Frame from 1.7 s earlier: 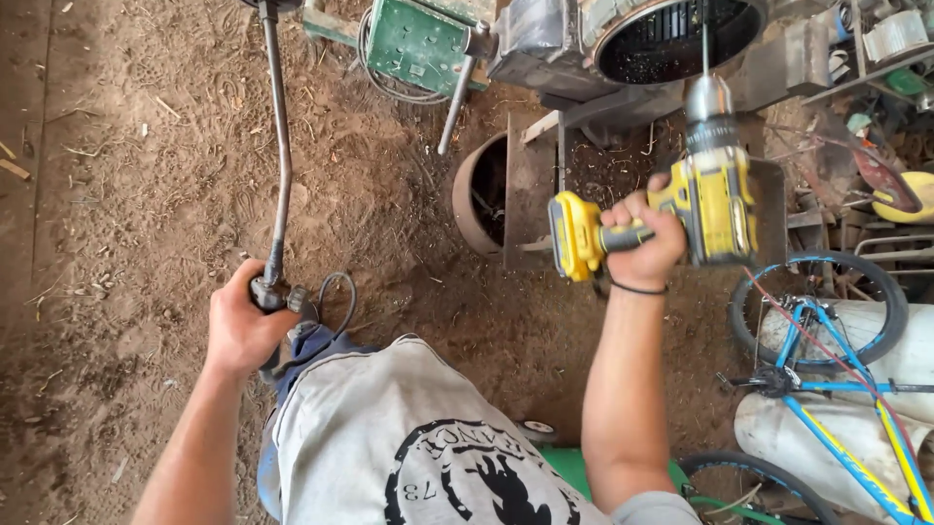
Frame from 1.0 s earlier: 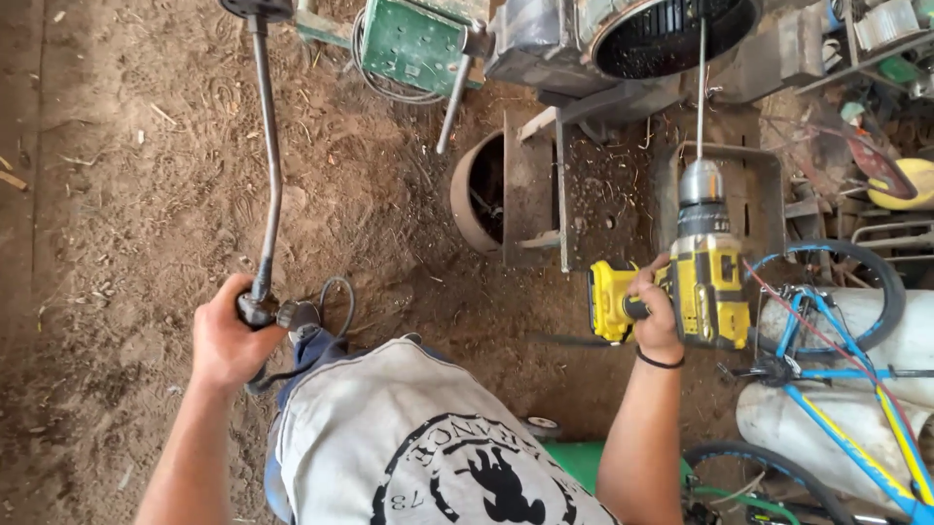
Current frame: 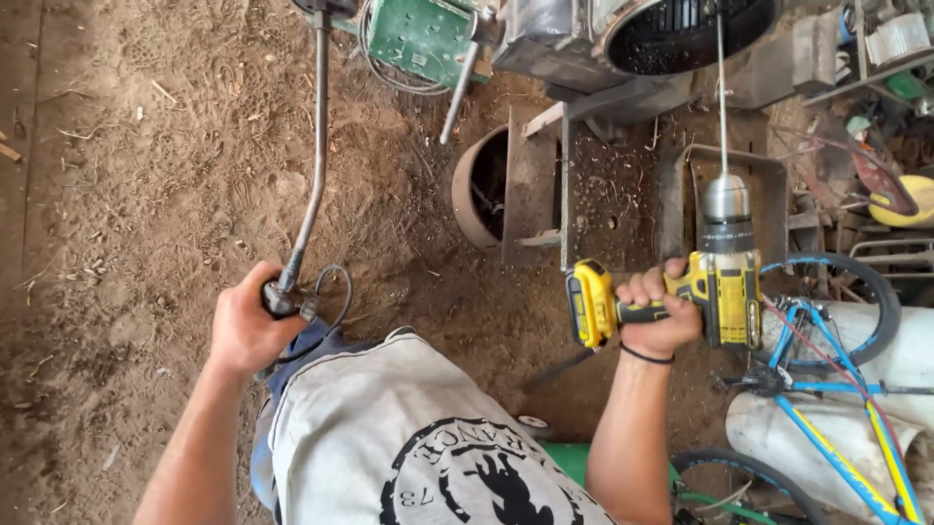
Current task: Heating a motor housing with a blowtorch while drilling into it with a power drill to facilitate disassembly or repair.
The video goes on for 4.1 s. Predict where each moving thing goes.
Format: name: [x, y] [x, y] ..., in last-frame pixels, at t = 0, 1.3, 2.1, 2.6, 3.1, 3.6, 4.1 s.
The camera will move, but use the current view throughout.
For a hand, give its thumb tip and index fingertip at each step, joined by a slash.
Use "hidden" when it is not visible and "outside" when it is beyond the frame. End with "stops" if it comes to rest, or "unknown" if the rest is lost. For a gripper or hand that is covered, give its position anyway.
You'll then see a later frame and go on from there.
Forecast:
yellow cordless drill with long bit: [712, 292] [684, 314] [676, 325] [687, 331] [586, 365] [434, 363] [365, 369]
long-necked gas blowtorch: [320, 149] [276, 137] [258, 127] [244, 116] [258, 129] outside outside
left hand: [301, 321]/[292, 287] [273, 324]/[260, 290] [275, 312]/[257, 289] [267, 311]/[248, 291] [298, 348]/[305, 304] [276, 383]/[316, 369] [252, 363]/[295, 322]
right hand: [670, 299]/[675, 271] [630, 310]/[645, 280] [622, 319]/[637, 295] [630, 325]/[639, 304] [540, 364]/[545, 342] [432, 330]/[428, 354] [359, 370]/[340, 336]

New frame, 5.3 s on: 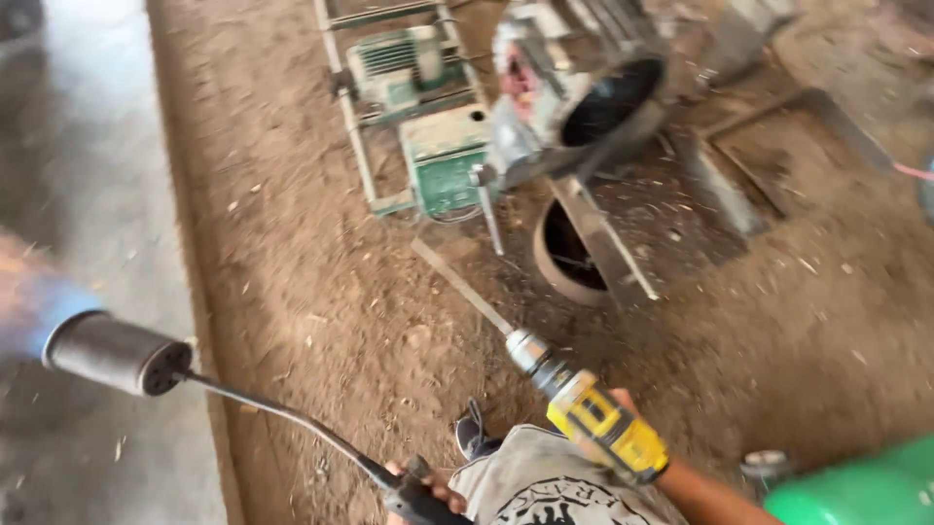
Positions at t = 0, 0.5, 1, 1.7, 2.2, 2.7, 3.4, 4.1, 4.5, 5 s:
yellow cordless drill with long bit: [590, 414] [695, 307] [692, 254] [723, 211] [744, 213] [754, 224] [747, 215] [745, 204] [745, 177] [765, 208]
long-necked gas blowtorch: [251, 401] hidden hidden [271, 373] [278, 359] [293, 354] [310, 334] [290, 381] [297, 398] [329, 364]
right hand: [590, 422]/[568, 397] [660, 321]/[627, 306] [655, 272]/[660, 247] [680, 244]/[682, 226] [701, 249]/[700, 229] [706, 258]/[704, 235] [698, 248]/[702, 230] [690, 238]/[697, 230] [704, 216]/[699, 193] [719, 236]/[712, 215]

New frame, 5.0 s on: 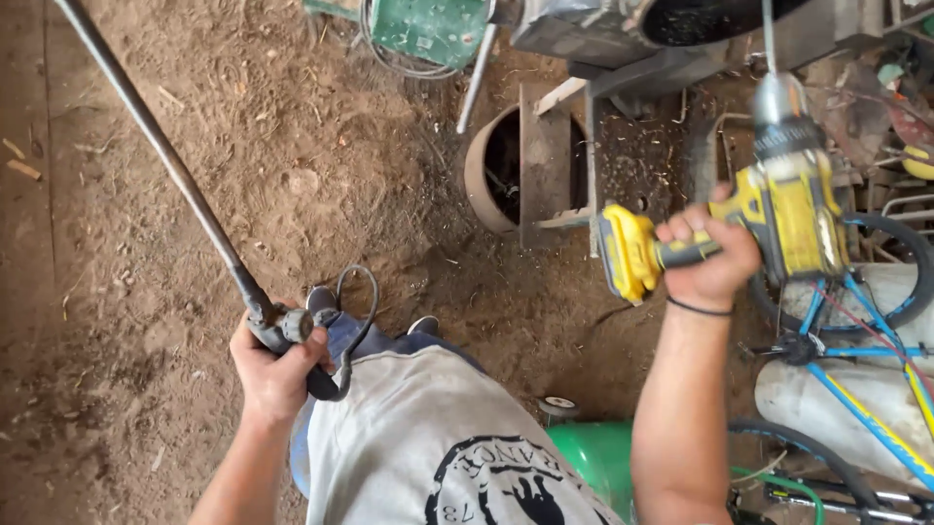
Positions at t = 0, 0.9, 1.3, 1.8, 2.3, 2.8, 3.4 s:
yellow cordless drill with long bit: [773, 216] [722, 315] [731, 308] [734, 308] [736, 302] [751, 244] [751, 216]
long-necked gas blowtorch: [163, 149] [261, 165] [213, 154] [224, 154] [350, 158] [395, 170] [412, 170]
left hand: [325, 334]/[299, 318] [303, 421]/[298, 399] [295, 403]/[288, 377] [302, 400]/[292, 374] [330, 410]/[320, 399] [346, 406]/[337, 393] [360, 407]/[355, 394]
right hand: [711, 222]/[717, 197] [663, 305]/[676, 273] [669, 299]/[682, 264] [671, 301]/[685, 266] [671, 291]/[685, 271] [684, 245]/[695, 221] [683, 216]/[696, 194]

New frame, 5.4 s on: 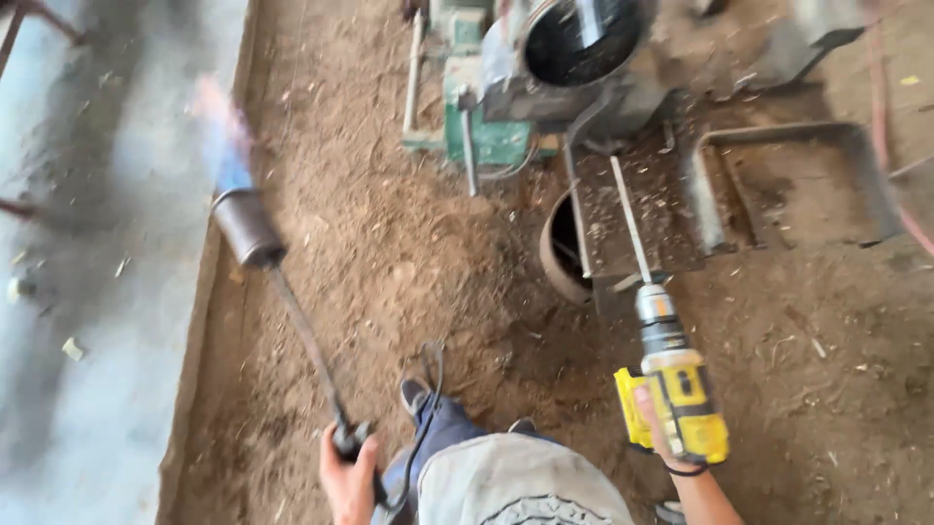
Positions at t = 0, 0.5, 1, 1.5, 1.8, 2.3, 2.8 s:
yellow cordless drill with long bit: [674, 394] [894, 148] hidden hidden hidden hidden hidden
long-necked gas blowtorch: [292, 314] [312, 305] [335, 294] [380, 322] [370, 341] [364, 321] [381, 332]
right hand: [657, 377]/[656, 383] [825, 153]/[850, 158] unknown

